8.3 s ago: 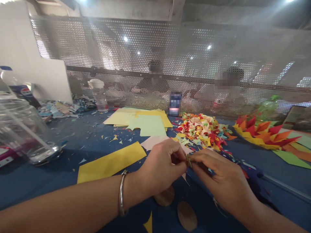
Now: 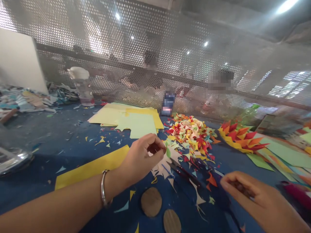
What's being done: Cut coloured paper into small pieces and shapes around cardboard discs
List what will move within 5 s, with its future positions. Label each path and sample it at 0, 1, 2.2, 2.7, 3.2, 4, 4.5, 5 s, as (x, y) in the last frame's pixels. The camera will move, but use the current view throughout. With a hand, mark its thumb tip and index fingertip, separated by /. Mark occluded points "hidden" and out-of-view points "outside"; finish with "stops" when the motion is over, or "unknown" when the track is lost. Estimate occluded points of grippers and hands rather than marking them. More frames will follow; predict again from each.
small green paper flower piece: (168, 150) (166, 149) (172, 158) (172, 160) (173, 160) (173, 151) (176, 153) hidden
left hand: (161, 152)/(162, 152) (160, 153)/(163, 152) (162, 160)/(169, 162) (162, 164)/(170, 165) (169, 162)/(166, 160) (167, 154)/(170, 156) (164, 156)/(167, 159) (164, 161)/(166, 165)
right hand: (213, 185)/(216, 190) (161, 179)/(157, 180) (183, 163)/(179, 165) (182, 164)/(178, 165) (181, 163)/(180, 157) (181, 159)/(181, 158) (184, 157)/(182, 161) (205, 134)/(205, 137)

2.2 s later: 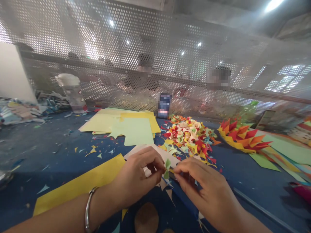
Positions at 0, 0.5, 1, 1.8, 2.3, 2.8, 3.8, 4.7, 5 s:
small green paper flower piece: (167, 169) (168, 172) (168, 171) (169, 161) (172, 162) hidden hidden hidden hidden
left hand: (157, 172)/(165, 174) (157, 176)/(165, 177) (165, 173)/(162, 172) (161, 165)/(165, 167) (159, 167)/(162, 170) (159, 172)/(162, 176) (145, 148)/(149, 150) (123, 169)/(118, 155) (124, 173)/(117, 162)
right hand: (180, 175)/(175, 177) (179, 176)/(174, 177) (178, 175)/(176, 168) (178, 170)/(178, 168) (181, 167)/(179, 171) (203, 137)/(205, 140) (201, 159)/(210, 167) unknown

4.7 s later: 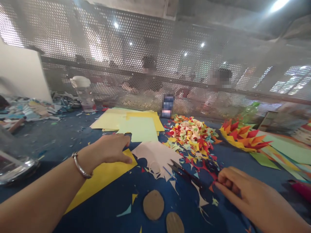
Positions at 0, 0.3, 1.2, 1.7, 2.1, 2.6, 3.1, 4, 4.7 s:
pale pink paper sheet: (157, 156) (157, 156) (159, 155) (159, 153) (164, 140) (160, 132) (164, 146) (166, 134) (169, 139)
black thread snips: (185, 173) (185, 173) (185, 168) (194, 168) (195, 154) (205, 157) (188, 155) hidden hidden
brown cardboard disc: (154, 205) (154, 205) (154, 205) (154, 205) (154, 205) (154, 205) (154, 205) (155, 201) (170, 162)
left hand: (132, 161)/(127, 149) (133, 164)/(126, 155) (146, 152)/(139, 145) (150, 151)/(150, 144) (153, 141)/(152, 137) (151, 133)/(158, 135) (160, 154)/(158, 157) (159, 146)/(163, 146) (170, 157)/(175, 159)

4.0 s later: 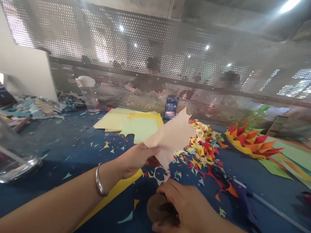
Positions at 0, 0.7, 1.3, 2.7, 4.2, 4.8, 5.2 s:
pale pink paper sheet: (171, 137) (175, 143) (173, 141) (175, 141) (165, 127) (169, 131) (178, 134)
black thread snips: hidden hidden hidden (193, 178) (185, 169) hidden hidden
brown cardboard disc: (157, 208) (174, 167) (171, 162) (171, 168) (161, 152) (166, 154) (173, 163)
left hand: (163, 149)/(166, 150) (175, 162)/(180, 164) (171, 160)/(174, 160) (173, 164)/(178, 157) (165, 150)/(165, 141) (170, 154)/(172, 147) (177, 162)/(177, 154)
right hand: outside/(157, 197) (174, 176)/(176, 159) (182, 170)/(181, 162) (175, 179)/(177, 161) (177, 171)/(177, 167) (178, 166)/(176, 168) (176, 173)/(170, 168)

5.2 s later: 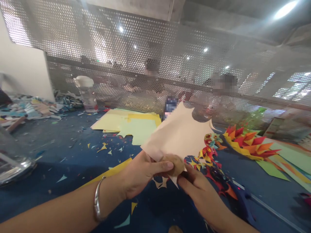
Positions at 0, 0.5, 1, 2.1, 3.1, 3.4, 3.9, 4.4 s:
pale pink paper sheet: (178, 135) (185, 137) (185, 135) (162, 125) (167, 132) (161, 129) (165, 132) (168, 131)
black thread snips: hidden hidden hidden (182, 166) (190, 161) (184, 164) stops
brown cardboard disc: (173, 165) (178, 169) (178, 168) (166, 150) (169, 159) (167, 155) (171, 160) (172, 160)
left hand: (177, 164)/(177, 156) (182, 170)/(183, 161) (184, 168)/(185, 171) (168, 148)/(170, 143) (176, 157)/(174, 151) (172, 152)/(171, 148) (177, 158)/(177, 151) (176, 158)/(177, 153)
right hand: (176, 175)/(169, 170) (179, 182)/(185, 193) (171, 176)/(170, 189) (184, 160)/(179, 174) (191, 158)/(184, 169) (186, 159)/(180, 175) (186, 161)/(182, 179) (186, 162)/(184, 181)

